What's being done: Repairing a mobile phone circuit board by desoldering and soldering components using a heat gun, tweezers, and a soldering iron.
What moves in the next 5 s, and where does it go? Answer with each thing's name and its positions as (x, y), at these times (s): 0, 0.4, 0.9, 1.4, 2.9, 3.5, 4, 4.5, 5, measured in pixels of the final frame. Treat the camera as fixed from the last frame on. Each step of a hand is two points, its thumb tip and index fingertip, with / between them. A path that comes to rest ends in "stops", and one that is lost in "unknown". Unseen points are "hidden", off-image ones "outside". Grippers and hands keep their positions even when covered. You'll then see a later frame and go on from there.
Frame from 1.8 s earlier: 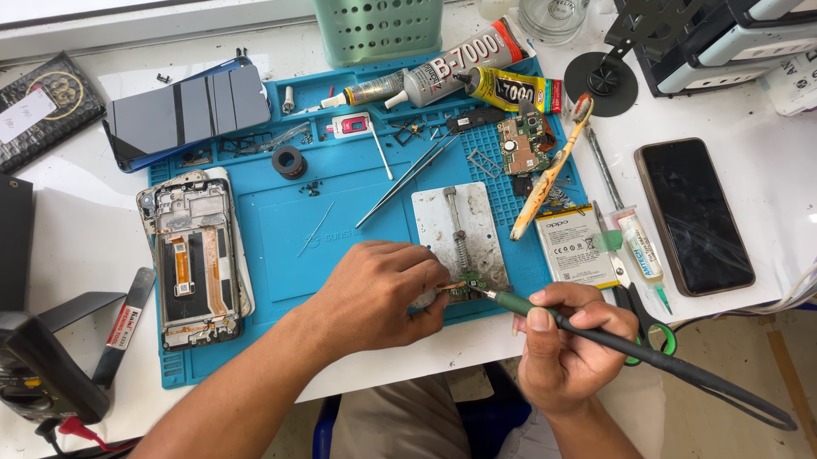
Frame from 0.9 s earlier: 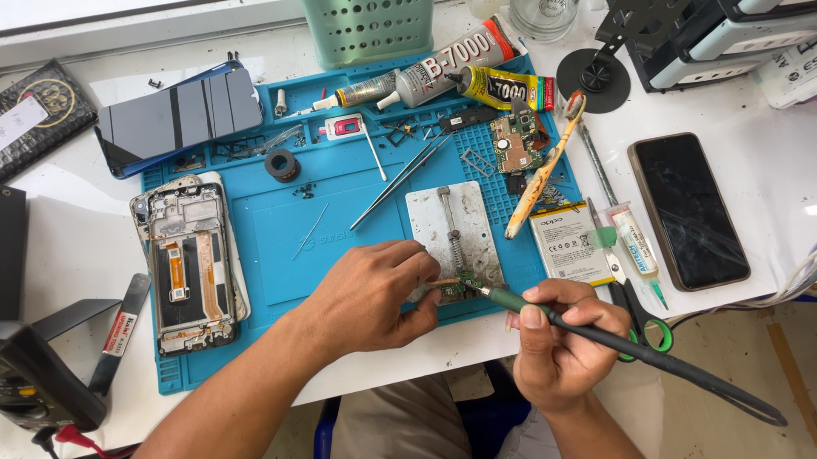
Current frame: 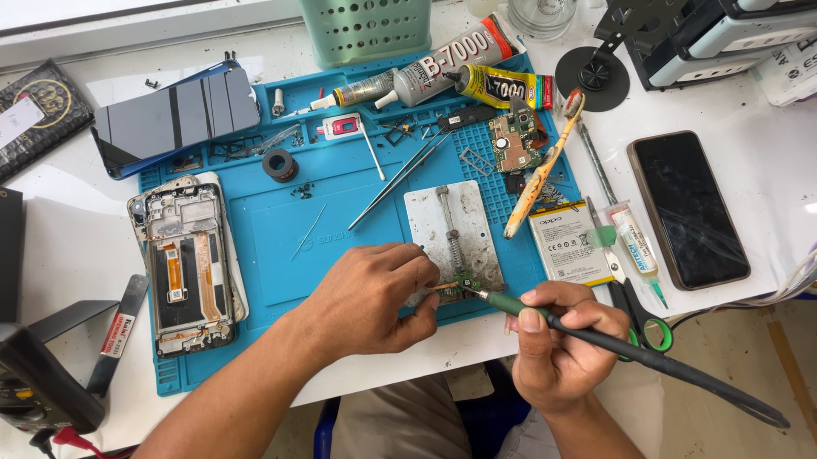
left hand: (434, 298)/(430, 292) (437, 298)/(434, 290) (438, 299)/(434, 288) (437, 296)/(433, 284) (438, 300)/(438, 287) (434, 295)/(431, 281) stops

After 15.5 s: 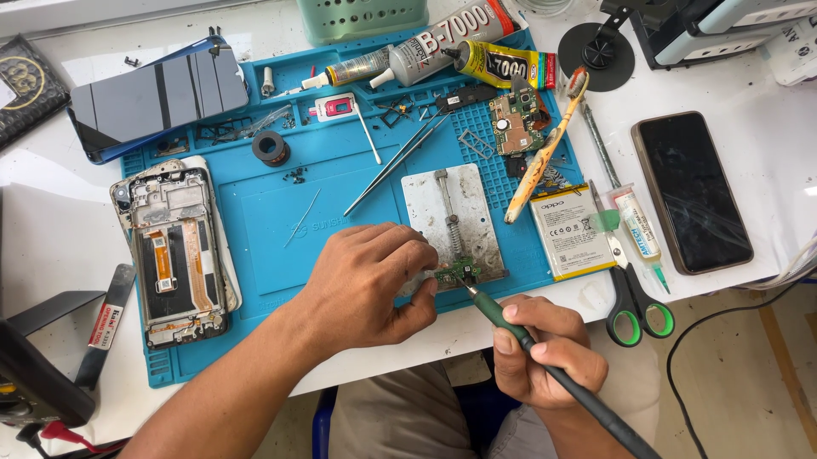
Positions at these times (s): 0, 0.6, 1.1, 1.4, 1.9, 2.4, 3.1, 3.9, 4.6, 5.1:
green and black soldering iron: (555, 370) (516, 388) (520, 389) (560, 370) (557, 368) (532, 380) (574, 353) (575, 354) (582, 343) (582, 341)
right hand: (508, 342)/(545, 351) (482, 351)/(509, 375) (488, 353)/(516, 373) (515, 339)/(551, 355) (510, 338)/(545, 349) (493, 347)/(524, 362) (522, 322)/(564, 332) (523, 324)/(564, 333) (530, 318)/(569, 326) (529, 316)/(568, 324)

